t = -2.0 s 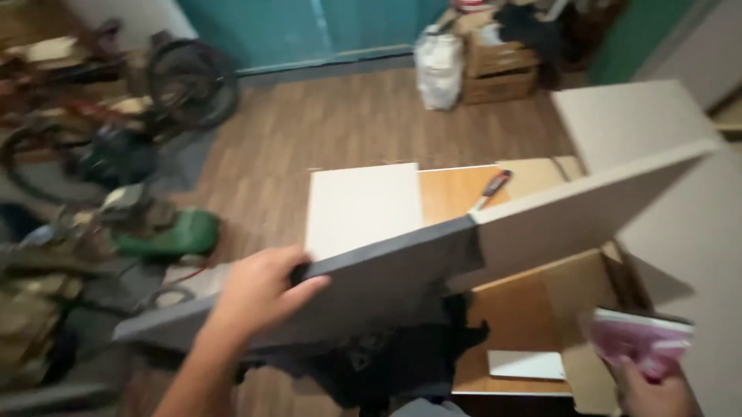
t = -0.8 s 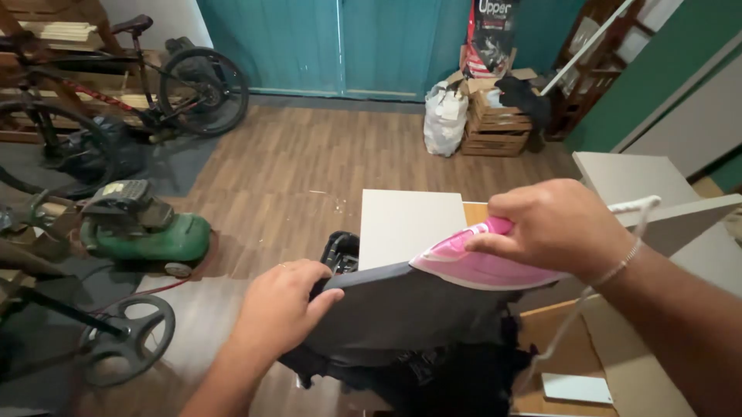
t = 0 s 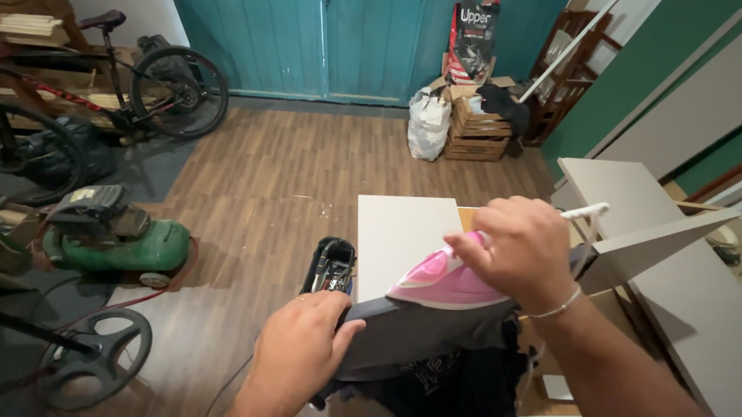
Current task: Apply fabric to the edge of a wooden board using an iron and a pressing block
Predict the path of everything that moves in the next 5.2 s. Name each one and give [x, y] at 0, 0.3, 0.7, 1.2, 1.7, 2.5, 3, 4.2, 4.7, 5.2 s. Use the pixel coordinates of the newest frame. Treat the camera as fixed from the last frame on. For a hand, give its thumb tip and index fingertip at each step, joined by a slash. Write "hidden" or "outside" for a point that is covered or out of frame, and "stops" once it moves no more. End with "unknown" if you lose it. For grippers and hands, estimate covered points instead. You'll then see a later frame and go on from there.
pink and white clothes iron: [461, 276] [498, 265] [477, 271] [464, 276] [465, 280] [469, 283] [474, 285] [473, 285] [465, 287] [459, 287]
dark grey printed T-shirt cloth: [431, 342] [440, 333] [436, 338] [435, 344] [432, 350] [420, 354] [422, 359] [424, 364] [419, 363] [416, 363]
left hand: [360, 324]/[342, 320] [361, 325]/[341, 321] [359, 323]/[341, 318] [361, 324]/[343, 321] [341, 329]/[326, 318] [293, 346]/[288, 333] [291, 347]/[283, 317] [297, 349]/[296, 343] stops
right hand: [450, 236]/[488, 246] [487, 224]/[520, 239] [469, 230]/[506, 240] [456, 233]/[498, 243] [459, 234]/[493, 240] [464, 230]/[495, 240] [468, 233]/[499, 245] [469, 232]/[499, 244] [464, 236]/[493, 245] [456, 239]/[490, 251]

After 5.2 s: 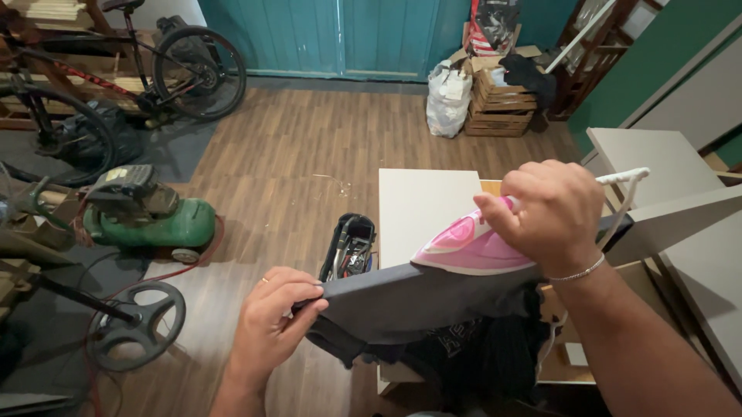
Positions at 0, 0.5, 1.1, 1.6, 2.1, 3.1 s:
pink and white clothes iron: [480, 241] [437, 252] [398, 262] [457, 246] [518, 227] [397, 266]
right hand: [477, 192]/[512, 207] [426, 204]/[473, 218] [380, 215]/[432, 225] [446, 202]/[487, 211] [522, 179]/[544, 195] [381, 216]/[435, 229]

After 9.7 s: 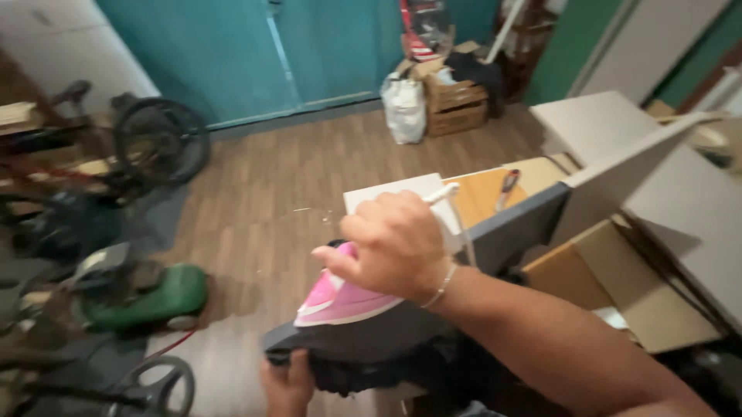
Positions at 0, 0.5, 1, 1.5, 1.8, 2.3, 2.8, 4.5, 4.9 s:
pink and white clothes iron: [354, 293] [351, 289] [352, 291] [349, 295] [352, 290] [291, 325] [279, 333] [286, 304] [313, 312]
dark grey printed T-shirt cloth: [412, 330] [418, 329] [427, 325] [417, 333] [420, 328] [406, 343] [406, 344] hidden [448, 266]
left hand: [300, 349]/[297, 340] [306, 344]/[313, 341] [304, 347]/[312, 349] [307, 346]/[305, 321] [319, 343]/[314, 329] [318, 346]/[315, 345] [316, 349]/[309, 354] unknown
right hand: [317, 255]/[365, 248] [325, 249]/[373, 247] [328, 242]/[375, 250] [323, 254]/[379, 253] [336, 286]/[373, 244] [261, 315]/[311, 282] [246, 331]/[296, 291] [259, 307]/[295, 280] [275, 323]/[313, 282]

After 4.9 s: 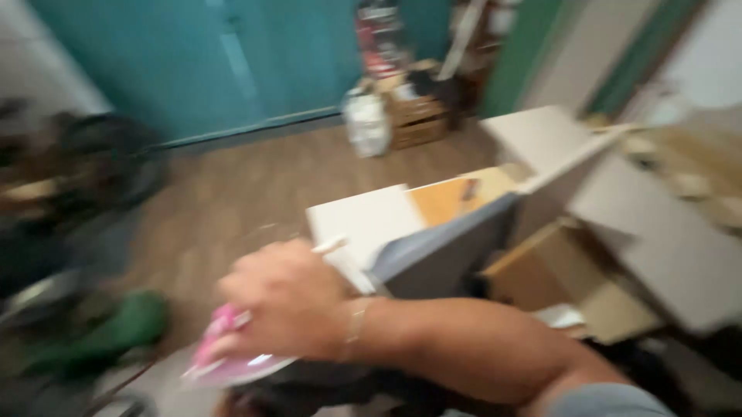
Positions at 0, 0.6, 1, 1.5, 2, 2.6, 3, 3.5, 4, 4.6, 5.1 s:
pink and white clothes iron: [246, 345] [215, 355] stops
dark grey printed T-shirt cloth: [406, 278] [350, 369] [338, 370] [353, 361] stops
left hand: [232, 383]/[255, 393] [222, 414]/[230, 398] [221, 397]/[231, 389] [268, 366]/[258, 354] [268, 367]/[262, 363] [264, 369]/[259, 361] [265, 367]/[260, 357] [267, 366]/[261, 359] [269, 366]/[261, 361] [267, 366]/[261, 366] [266, 366]/[260, 360]
right hand: [201, 361]/[246, 311] [174, 366]/[236, 310] [174, 358]/[236, 309] [173, 366]/[236, 310] stops

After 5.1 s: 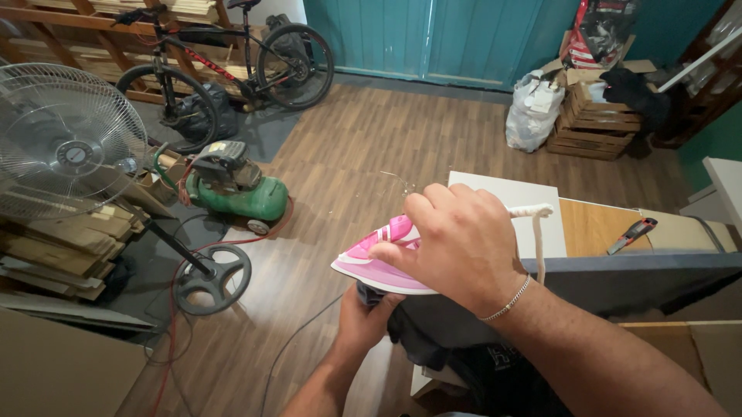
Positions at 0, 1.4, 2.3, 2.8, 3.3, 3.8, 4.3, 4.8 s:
dark grey printed T-shirt cloth: [478, 334] [477, 332] [477, 333] [477, 333] [477, 332] [478, 333] [477, 331] [458, 319]

